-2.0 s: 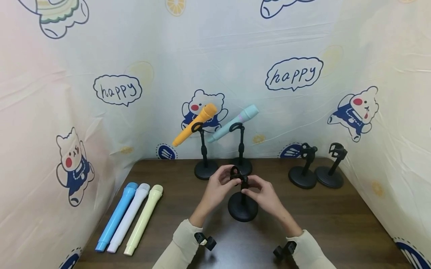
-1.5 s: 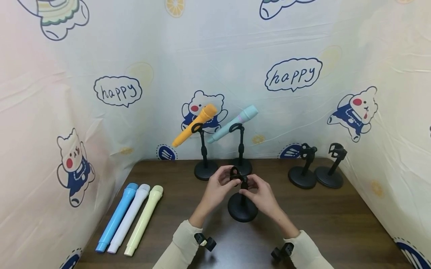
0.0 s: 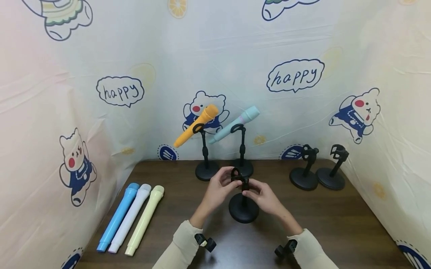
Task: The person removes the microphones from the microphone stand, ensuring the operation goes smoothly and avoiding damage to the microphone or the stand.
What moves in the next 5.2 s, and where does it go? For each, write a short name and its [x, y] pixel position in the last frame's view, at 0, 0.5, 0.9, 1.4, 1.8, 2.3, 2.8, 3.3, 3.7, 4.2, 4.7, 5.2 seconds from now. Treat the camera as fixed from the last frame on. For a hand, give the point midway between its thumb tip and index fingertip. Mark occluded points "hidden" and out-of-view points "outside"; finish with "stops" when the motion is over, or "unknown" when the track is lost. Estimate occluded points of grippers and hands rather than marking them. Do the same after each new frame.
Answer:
black microphone stand: [244, 195] [245, 194] [244, 194] [245, 194] [244, 194] [250, 190] [262, 182] [272, 173] [275, 166] [277, 164] stops
left hand: [232, 176] [232, 176] [232, 176] [232, 175] [233, 175] [232, 168] [224, 154] [219, 139] [221, 129] [225, 124] [230, 124] [232, 124]
right hand: [235, 187] [235, 188] [235, 187] [236, 188] [237, 188] [243, 183] [256, 174] [268, 164] [272, 158] stops

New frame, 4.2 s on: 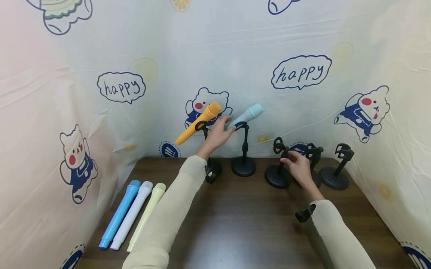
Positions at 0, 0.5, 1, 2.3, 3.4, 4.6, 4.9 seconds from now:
black microphone stand: [245, 149] [245, 149] [244, 149] [243, 154] [248, 176] [249, 185] [249, 185]
teal toy microphone: [239, 122] [239, 122] [238, 122] [235, 125] [241, 147] [240, 155] [240, 156]
left hand: [228, 121] [233, 122] [235, 121] [231, 125] [237, 146] [238, 155] [236, 155]
right hand: [278, 156] [279, 155] [279, 156] [275, 161] [243, 172] [239, 183] [239, 183]

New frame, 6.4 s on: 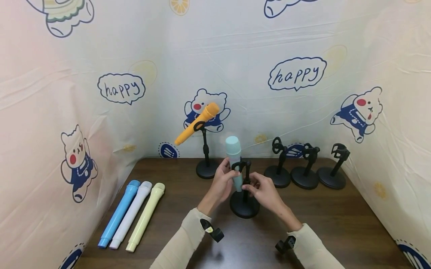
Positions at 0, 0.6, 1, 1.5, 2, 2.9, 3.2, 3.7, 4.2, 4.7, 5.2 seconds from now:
teal toy microphone: [236, 163] [236, 163] [236, 162] [236, 162] [236, 158] [236, 146] [235, 144] [232, 135] [220, 129] [211, 135] [199, 145]
left hand: [233, 165] [230, 159] [232, 153] [233, 152] [232, 147] [233, 135] [231, 132] [226, 122] [214, 115] [206, 119] [197, 127]

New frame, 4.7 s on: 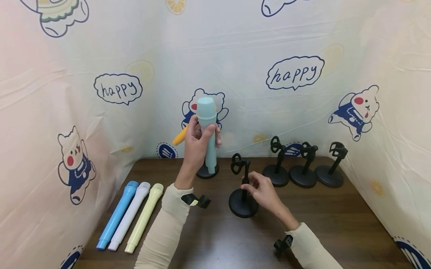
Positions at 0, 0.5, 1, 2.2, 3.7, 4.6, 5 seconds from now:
teal toy microphone: [209, 135] [197, 146] [187, 155] [174, 181] [165, 206] [163, 212] [163, 213]
left hand: [205, 119] [196, 127] [186, 137] [174, 162] [164, 191] [161, 195] [161, 195]

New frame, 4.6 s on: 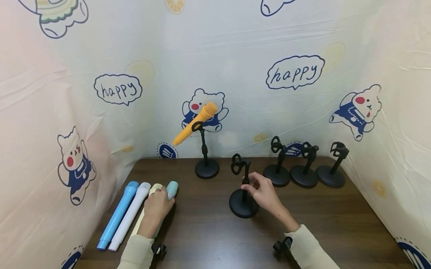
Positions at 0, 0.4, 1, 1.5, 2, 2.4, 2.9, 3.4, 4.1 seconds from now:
left hand: [161, 196] [160, 196] [165, 189] [192, 181] [218, 164] [230, 162] stops

